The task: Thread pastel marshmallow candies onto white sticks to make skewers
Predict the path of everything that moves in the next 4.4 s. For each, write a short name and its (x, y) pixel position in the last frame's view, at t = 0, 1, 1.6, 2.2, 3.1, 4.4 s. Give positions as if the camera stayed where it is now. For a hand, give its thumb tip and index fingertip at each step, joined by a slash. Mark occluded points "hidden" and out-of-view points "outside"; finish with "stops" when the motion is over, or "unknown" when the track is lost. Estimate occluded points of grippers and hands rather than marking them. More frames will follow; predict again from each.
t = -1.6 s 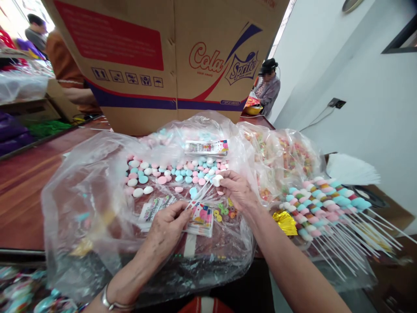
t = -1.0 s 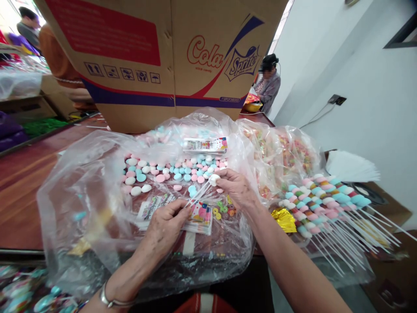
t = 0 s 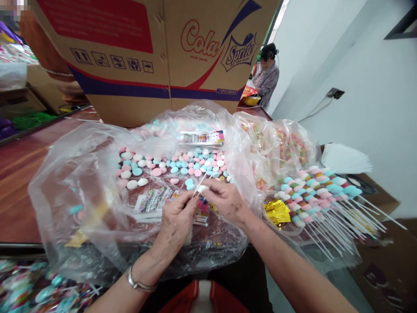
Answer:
white stick with marshmallows: (197, 191) (207, 197) (207, 198) (206, 196) (198, 191) (202, 195)
white stick with marshmallows: (199, 184) (203, 193) (203, 194) (203, 192) (192, 188) (198, 190)
white marshmallow: (203, 189) (206, 199) (205, 200) (206, 197) (198, 192) (201, 196)
green gummy ring: hidden (223, 182) (223, 181) (224, 179) (203, 184) (205, 189)
left hand: (199, 198)/(202, 196) (199, 208)/(202, 211) (198, 208)/(202, 211) (199, 206)/(203, 209) (194, 202)/(193, 209) (193, 205)/(198, 208)
right hand: (206, 190)/(199, 183) (224, 184)/(225, 184) (224, 184)/(224, 183) (228, 179)/(227, 177) (222, 172)/(217, 173) (219, 175)/(223, 173)

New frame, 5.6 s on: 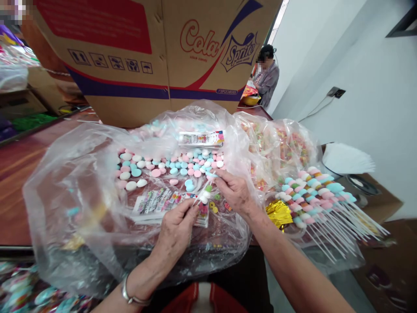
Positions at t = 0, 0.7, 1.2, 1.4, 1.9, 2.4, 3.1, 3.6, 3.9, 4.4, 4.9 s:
white stick with marshmallows: (205, 194) (197, 185) (197, 189) (203, 198) (207, 198) (208, 198) (207, 196) (207, 195) (208, 196) (205, 198) (183, 184)
white stick with marshmallows: (198, 197) (189, 186) (188, 192) (199, 191) (203, 194) (204, 193) (202, 191) (202, 193) (203, 192) (200, 193) (173, 184)
white marshmallow: (204, 197) (196, 186) (195, 193) (200, 201) (204, 202) (205, 202) (204, 200) (203, 200) (204, 200) (201, 203) (179, 190)
green gummy ring: (208, 189) (200, 179) (199, 185) (205, 194) (209, 195) (210, 195) (208, 193) (208, 194) (208, 194) (205, 197) (183, 183)
pink marshmallow: (210, 181) (206, 181) (203, 182) (209, 191) (212, 192) (213, 192) (212, 189) (210, 191) (211, 191) (208, 196) hidden
yellow gummy ring: hidden hidden hidden (223, 182) (223, 179) (221, 179) (221, 180) (217, 182) (220, 180) (214, 190) (190, 171)
left hand: (199, 207)/(202, 208) (192, 198)/(194, 201) (189, 203)/(192, 207) (192, 209)/(196, 210) (195, 211)/(199, 214) (197, 211)/(200, 214) (198, 209)/(202, 211) (197, 210)/(202, 210) (197, 210)/(202, 211) (194, 210)/(199, 208) (174, 202)/(174, 206)
right hand: (216, 181)/(208, 173) (218, 190)/(214, 179) (217, 201)/(213, 206) (226, 185)/(226, 186) (225, 180)/(225, 178) (225, 181)/(219, 179) (226, 179)/(224, 177) (221, 184)/(218, 182) (223, 182)/(221, 180) (217, 191)/(211, 190) (206, 174)/(201, 171)

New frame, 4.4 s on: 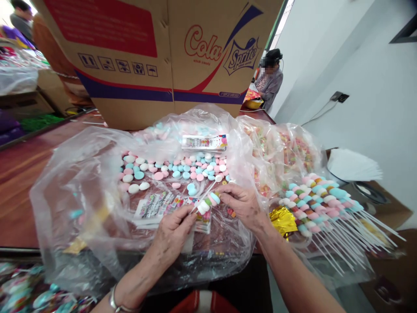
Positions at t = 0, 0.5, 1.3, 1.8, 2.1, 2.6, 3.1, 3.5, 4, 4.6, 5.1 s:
white stick with marshmallows: (208, 203) (186, 187) (170, 186) (186, 191) (195, 193) (196, 194) (199, 194) (197, 193) (198, 192) (206, 182) (304, 157)
white stick with marshmallows: (203, 197) (176, 187) (159, 186) (177, 193) (186, 196) (187, 197) (190, 197) (188, 195) (190, 193) (192, 190) (192, 189)
white marshmallow: (203, 207) (182, 194) (167, 193) (181, 198) (190, 200) (191, 200) (194, 200) (192, 200) (194, 198) (201, 191) hidden
green gummy ring: (208, 202) (185, 186) (170, 185) (186, 191) (195, 193) (196, 194) (199, 194) (196, 193) (197, 192) (204, 185) hidden
yellow gummy ring: (217, 195) (194, 174) (177, 170) (194, 180) (203, 182) (204, 182) hidden hidden hidden hidden hidden
blue marshmallow: hidden hidden (188, 185) (204, 173) (211, 174) (209, 175) (209, 177) (206, 178) (204, 180) (215, 166) (305, 146)
left hand: (196, 214)/(202, 212) (177, 206)/(177, 209) (164, 203)/(164, 208) (174, 209)/(177, 212) (183, 210)/(187, 213) (185, 210)/(190, 209) (189, 209)/(192, 213) (188, 208)/(187, 217) (190, 205)/(192, 207) (202, 201)/(199, 204) unknown
right hand: (221, 196)/(214, 194) (209, 178)/(204, 174) (192, 187)/(185, 188) (203, 171)/(204, 169) (212, 173)/(212, 170) (211, 175)/(209, 169) (210, 180)/(206, 173) (209, 183)/(201, 174) (209, 183)/(200, 174) (210, 183)/(214, 164) (299, 161)/(301, 138)

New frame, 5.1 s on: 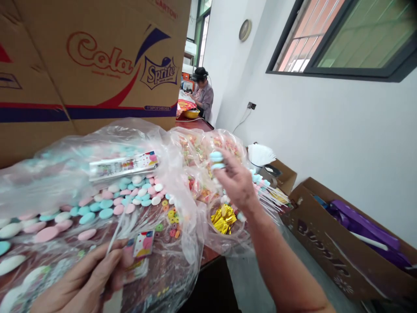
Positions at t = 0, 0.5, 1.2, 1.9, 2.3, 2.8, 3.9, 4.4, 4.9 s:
white stick with marshmallows: (218, 165) (256, 175) hidden hidden hidden hidden hidden hidden hidden
white stick with marshmallows: (108, 239) (110, 237) (91, 251) (100, 247) (98, 251) (101, 248) (121, 241) stops
right hand: (215, 170)/(213, 150) (256, 171)/(256, 175) (159, 211)/(151, 212) (144, 213)/(141, 216) (142, 222)/(137, 221) (141, 218)/(137, 221) (137, 217)/(135, 210) (140, 219)/(137, 211) (142, 220)/(135, 215)

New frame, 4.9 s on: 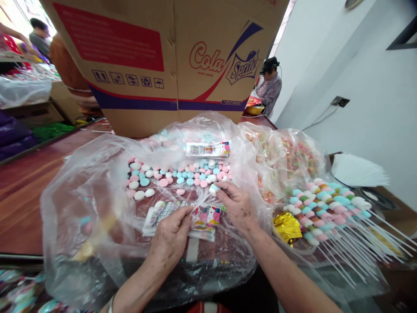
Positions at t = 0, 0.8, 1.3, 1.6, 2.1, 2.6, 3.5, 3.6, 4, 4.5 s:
white stick with marshmallows: (201, 201) (203, 200) (197, 209) (199, 208) (200, 209) (199, 208) (210, 207) (210, 207) (211, 205) (201, 204)
white and blue marshmallows: (214, 190) (201, 202) (197, 209) (199, 208) (199, 210) (199, 209) (209, 207) (210, 207) (210, 206) (200, 205)
yellow gummy ring: hidden hidden hidden hidden hidden hidden (225, 190) (226, 190) (223, 191) (204, 199)
left hand: (190, 215)/(196, 209) (199, 213)/(201, 210) (190, 224)/(193, 218) (191, 223)/(195, 217) (192, 225)/(195, 219) (192, 223)/(195, 219) (199, 218)/(205, 215) (200, 217)/(207, 216) (204, 215)/(210, 217) (191, 220)/(196, 216)
right hand: (218, 192)/(213, 186) (208, 203)/(199, 194) (238, 200)/(232, 202) (233, 194)/(231, 198) (233, 195)/(226, 193) (232, 194)/(226, 193) (226, 191)/(226, 189) (226, 192)/(227, 189) (227, 195)/(224, 191) (221, 189)/(214, 181)

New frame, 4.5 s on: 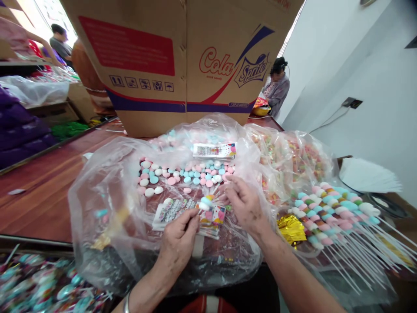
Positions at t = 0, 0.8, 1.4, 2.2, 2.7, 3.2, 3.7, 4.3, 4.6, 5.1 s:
white stick with marshmallows: (206, 203) (171, 198) (174, 197) (198, 201) (200, 201) (203, 202) (204, 198) (207, 200) (206, 203) (209, 201)
white and blue marshmallows: (205, 203) (170, 200) (173, 198) (196, 203) (198, 202) (201, 204) (202, 201) (205, 203) stops
yellow gummy ring: (209, 197) (173, 191) (177, 190) (202, 196) (203, 196) (205, 197) (208, 194) (209, 197) (207, 201) (210, 199)
pink marshmallow: hidden hidden hidden (213, 183) (213, 184) (210, 188) (215, 184) (213, 192) (210, 197) (214, 194)
left hand: (197, 217)/(202, 213) (164, 216)/(168, 212) (168, 213)/(170, 213) (186, 214)/(192, 211) (188, 215)/(193, 210) (192, 217)/(197, 212) (193, 212)/(199, 208) (198, 215)/(203, 213) (201, 218)/(203, 220) (204, 216)/(203, 224)
right hand: (225, 189)/(219, 181) (192, 184)/(189, 185) (186, 199)/(185, 197) (212, 186)/(214, 181) (218, 187)/(213, 183) (214, 191)/(210, 187) (219, 185)/(214, 180) (215, 193)/(210, 186) (212, 202)/(204, 194) (245, 197)/(239, 200)

